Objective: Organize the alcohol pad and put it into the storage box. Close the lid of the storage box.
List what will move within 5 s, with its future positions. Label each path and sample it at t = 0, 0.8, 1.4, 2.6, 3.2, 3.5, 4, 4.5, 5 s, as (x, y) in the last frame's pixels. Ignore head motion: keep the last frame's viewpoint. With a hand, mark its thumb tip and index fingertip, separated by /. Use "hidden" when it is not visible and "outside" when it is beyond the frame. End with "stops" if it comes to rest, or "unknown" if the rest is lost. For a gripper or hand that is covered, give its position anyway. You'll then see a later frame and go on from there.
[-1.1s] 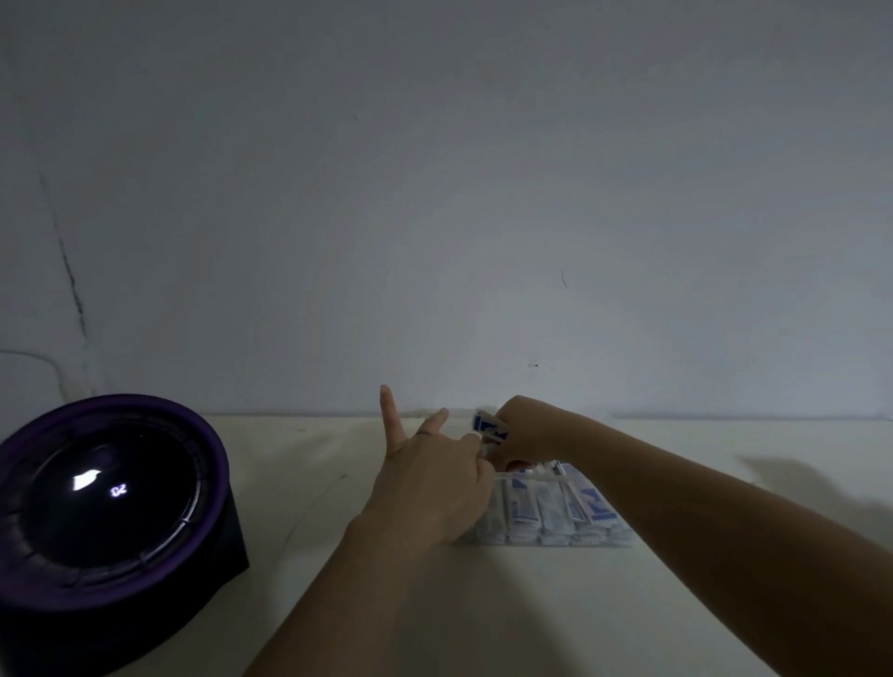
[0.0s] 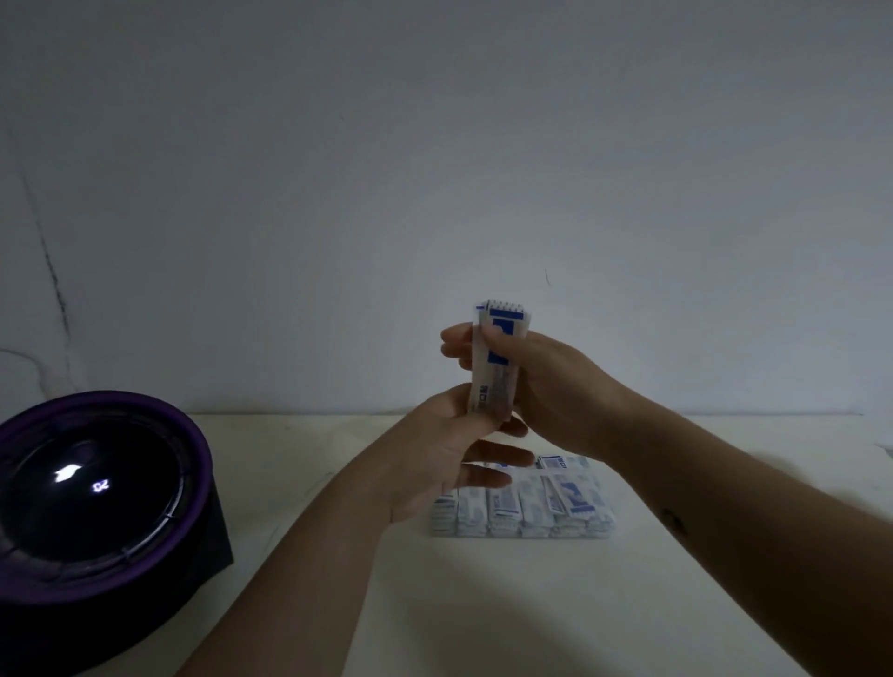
stack of blue and white alcohol pads: (497, 357) (499, 372) (515, 435) (503, 478) stops
clear plastic storage box lid: hidden (500, 416) (500, 416) (500, 416) (500, 416) (510, 420) (503, 363) (534, 413) (538, 441)
left hand: (511, 396)/(528, 402) (508, 399)/(523, 406) (467, 440)/(483, 447) (465, 444)/(471, 457) (468, 438)/(477, 453) (473, 441)/(474, 462) (488, 467)/(469, 484) (487, 441)/(484, 447) (473, 459)/(476, 411)
right hand: (481, 331)/(447, 342) (506, 345)/(487, 329) (517, 424)/(509, 418) (563, 516)/(567, 489) (533, 396)/(556, 397) (568, 400)/(573, 428) (559, 386)/(563, 373) (572, 428)/(559, 380) (531, 504)/(523, 419)

